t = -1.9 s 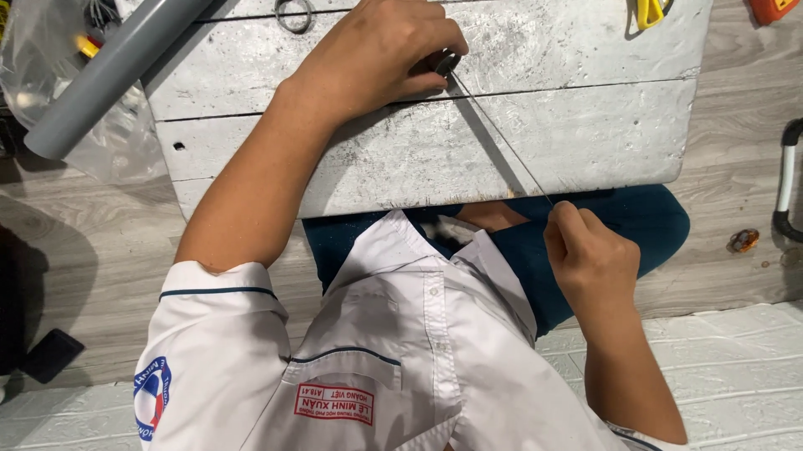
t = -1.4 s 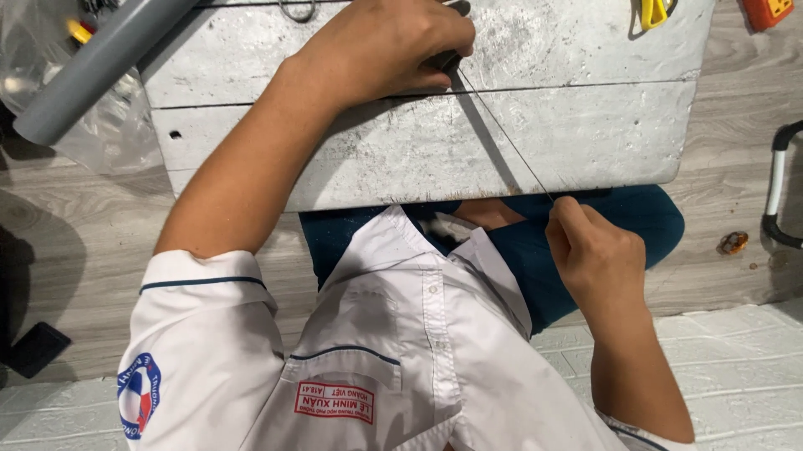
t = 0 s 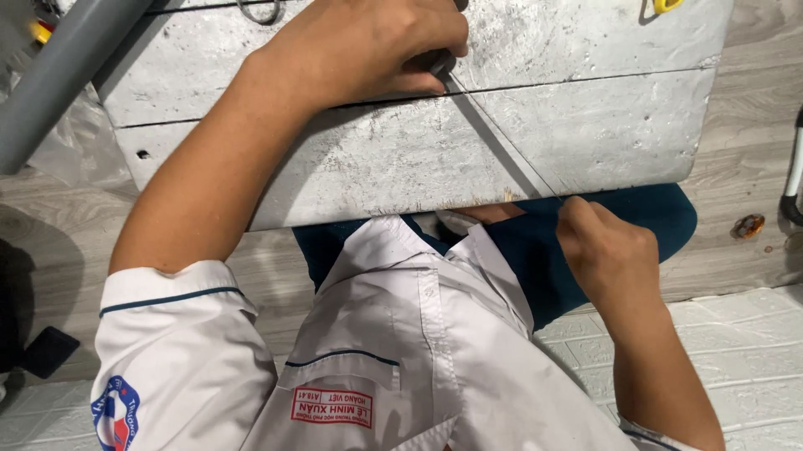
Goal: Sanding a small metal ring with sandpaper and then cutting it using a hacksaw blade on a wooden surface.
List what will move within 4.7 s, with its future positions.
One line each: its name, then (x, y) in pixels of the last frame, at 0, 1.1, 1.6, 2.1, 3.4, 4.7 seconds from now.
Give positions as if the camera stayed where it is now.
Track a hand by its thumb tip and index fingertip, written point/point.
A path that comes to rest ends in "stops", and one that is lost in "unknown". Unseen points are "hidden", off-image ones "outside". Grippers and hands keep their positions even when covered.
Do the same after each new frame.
small gray ring: (440, 64) (427, 53) stops
hacksaw blade: (507, 139) (493, 130) (489, 134) (488, 134) (480, 123) (486, 124)
left hand: (435, 85)/(442, 51) (424, 80)/(436, 29) stops
right hand: (567, 212)/(568, 215) (570, 198)/(575, 209) (564, 213)/(569, 221) (558, 201)/(563, 211) stops

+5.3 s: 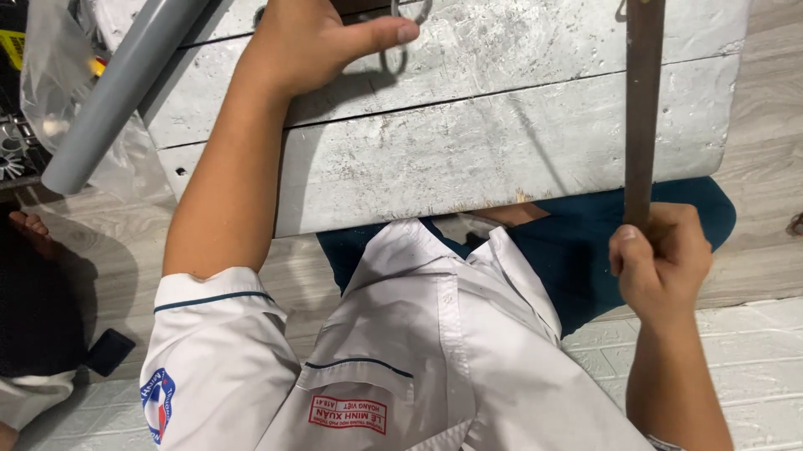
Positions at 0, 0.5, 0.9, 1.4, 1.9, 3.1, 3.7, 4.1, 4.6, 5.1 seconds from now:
small gray ring: (395, 10) (455, 77) (419, 54) (458, 110) (462, 110) (460, 106) (460, 104) (457, 99) (453, 103) (452, 106)
hacksaw blade: (642, 106) (573, 90) (649, 109) (547, 179) (522, 180) (521, 173) (512, 169) (500, 163) stops
left hand: (411, 42)/(386, 9) (446, 107)/(465, 62) (425, 90)/(428, 40) (452, 143)/(476, 96) (451, 134)/(471, 91) (455, 127)/(460, 88) (456, 126)/(458, 88) (452, 130)/(460, 90) stops
right hand: (629, 225)/(637, 219) (585, 210)/(590, 200) (621, 220)/(623, 221) (577, 244)/(578, 240) (561, 238)/(570, 256) (561, 234)/(566, 248) (558, 233)/(563, 242) (542, 230)/(549, 225) stops

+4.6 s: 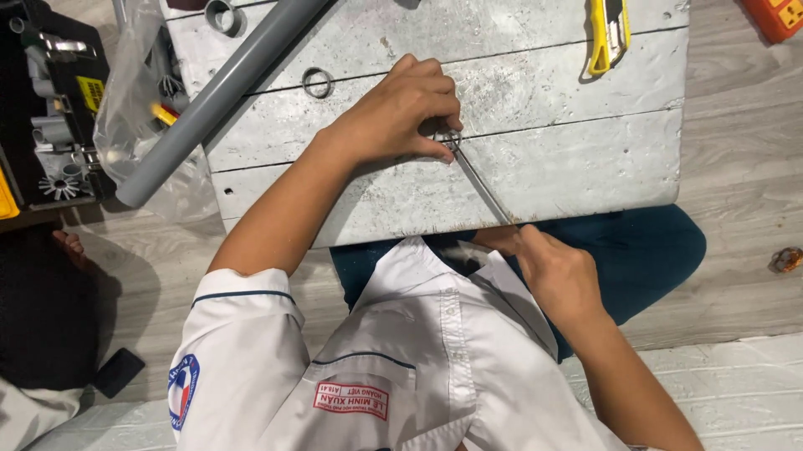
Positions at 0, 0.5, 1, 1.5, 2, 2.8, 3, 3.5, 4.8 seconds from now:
hacksaw blade: (487, 188) (485, 188) (488, 192) (489, 195) (489, 196) (485, 77) (504, 98) stops
brown sandpaper sheet: (186, 4) (186, 4) (186, 4) (186, 4) (186, 4) (186, 4) (186, 4) (186, 4) outside
left hand: (445, 163)/(451, 131) (443, 165)/(449, 133) (443, 163)/(450, 130) (442, 162)/(450, 131) (438, 159)/(446, 128) (437, 145)/(426, 138) (442, 160)/(432, 149) (445, 164)/(441, 149) outside
right hand: (524, 246)/(532, 248) (523, 247)/(531, 248) (527, 250)/(534, 252) (526, 245)/(535, 250) (529, 254)/(538, 261) (494, 130)/(524, 109) (452, 152)/(457, 135) (459, 140)/(470, 125) outside

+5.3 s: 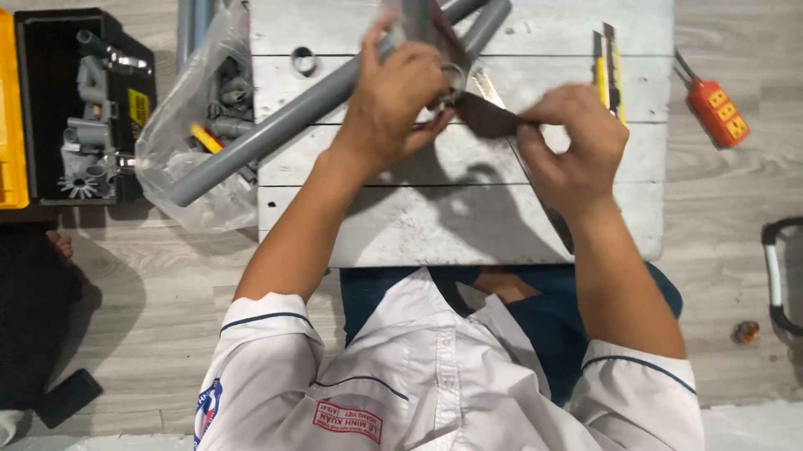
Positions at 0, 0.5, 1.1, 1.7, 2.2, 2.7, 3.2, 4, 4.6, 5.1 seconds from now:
small gray ring: (449, 83) (466, 146) (454, 190) (443, 169) (448, 167) (452, 165) (450, 162) (465, 176) (477, 187) (466, 205)
brown sandpaper sheet: (459, 78) (543, 145) (516, 122) (502, 115) (500, 135) (491, 168) (490, 183) (528, 166) (556, 134) (508, 131)
left hand: (453, 98)/(444, 92) (465, 171)/(463, 175) (484, 179)/(475, 187) (454, 180)/(449, 184) (449, 180)/(450, 188) (469, 176)/(458, 148) (469, 180)/(458, 157) (474, 220)/(469, 218) (478, 204)/(481, 205) (484, 228)/(465, 225)
right hand: (518, 124)/(527, 115) (553, 174)/(558, 139) (491, 194)/(476, 151) (499, 187)/(485, 139) (470, 196)/(457, 161) (494, 190)/(469, 196) (495, 200)/(469, 207) (490, 220)/(470, 183) (515, 206)/(499, 166) (484, 228)/(470, 195)

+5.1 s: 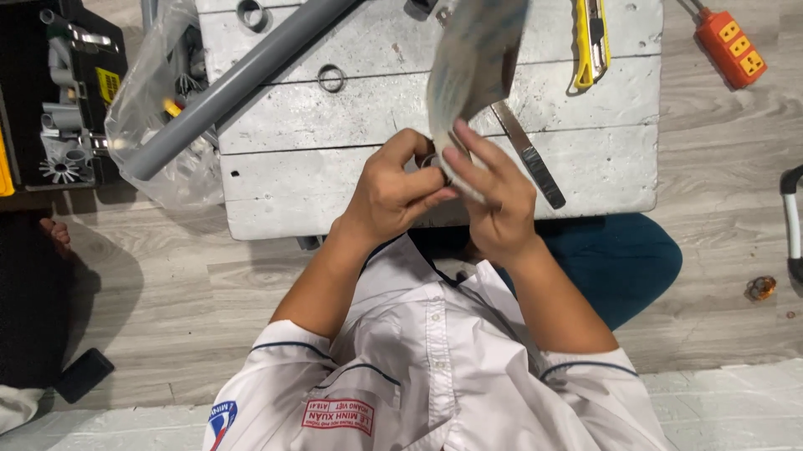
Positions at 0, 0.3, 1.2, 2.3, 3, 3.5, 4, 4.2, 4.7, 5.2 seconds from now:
small gray ring: (435, 168) (449, 171) (420, 127) (467, 146) (460, 139) (446, 120) (463, 138) (462, 129) (464, 148) (461, 139)
brown sandpaper sheet: (470, 78) (496, 118) (492, 129) (516, 122) (498, 145) (523, 138) (553, 83) (537, 99) (580, 41) (540, 124)
left hand: (454, 191)/(438, 190) (468, 196)/(443, 193) (447, 159)/(426, 165) (463, 177)/(468, 176) (471, 156)/(466, 151) (455, 137)/(451, 138) (466, 154)/(465, 153) (461, 150)/(463, 144) (464, 166)/(458, 164) (460, 157)/(459, 153)
right hand: (454, 191)/(438, 156) (468, 177)/(446, 135) (471, 191)/(452, 167) (496, 151)/(497, 120) (495, 166)/(478, 174) (537, 160)/(517, 152) (486, 164)/(471, 119) (501, 144)/(486, 101) (509, 150)/(496, 127) (544, 155)/(529, 136)

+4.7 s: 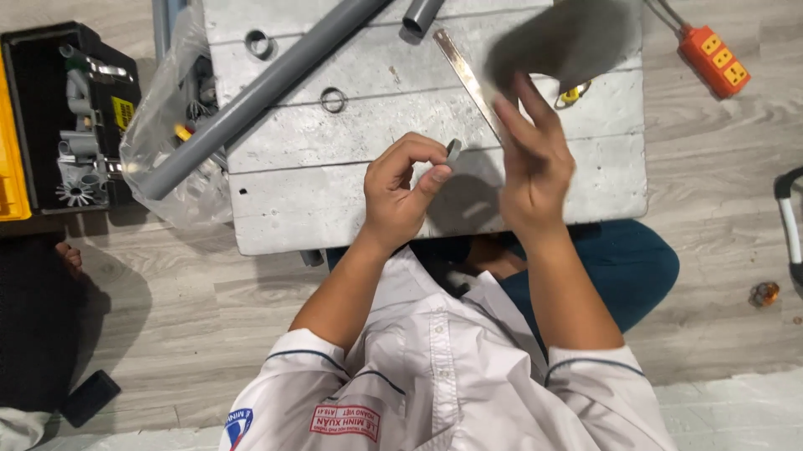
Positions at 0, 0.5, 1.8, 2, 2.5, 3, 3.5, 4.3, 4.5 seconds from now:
small gray ring: (452, 152) (448, 143) (416, 131) (440, 139) (456, 149) (450, 147) (393, 137) (410, 155) (420, 161)
brown sandpaper sheet: (552, 50) (521, 127) (421, 91) (426, 89) (435, 87) (389, 129) (422, 148) (456, 166) (443, 131)
left hand: (452, 168)/(448, 167) (447, 159)/(447, 155) (403, 137)/(417, 142) (427, 141)/(436, 149) (447, 160)/(450, 153) (455, 162)/(451, 126) (396, 148)/(385, 115) (419, 175)/(409, 143) (431, 181)/(426, 153)
right hand: (495, 154)/(481, 132) (529, 157)/(514, 140) (447, 161)/(450, 131) (447, 145)/(452, 124) (468, 153)/(474, 142) (444, 161)/(452, 155) (410, 196)/(414, 146) (459, 169)/(456, 140) (436, 149)/(446, 132)

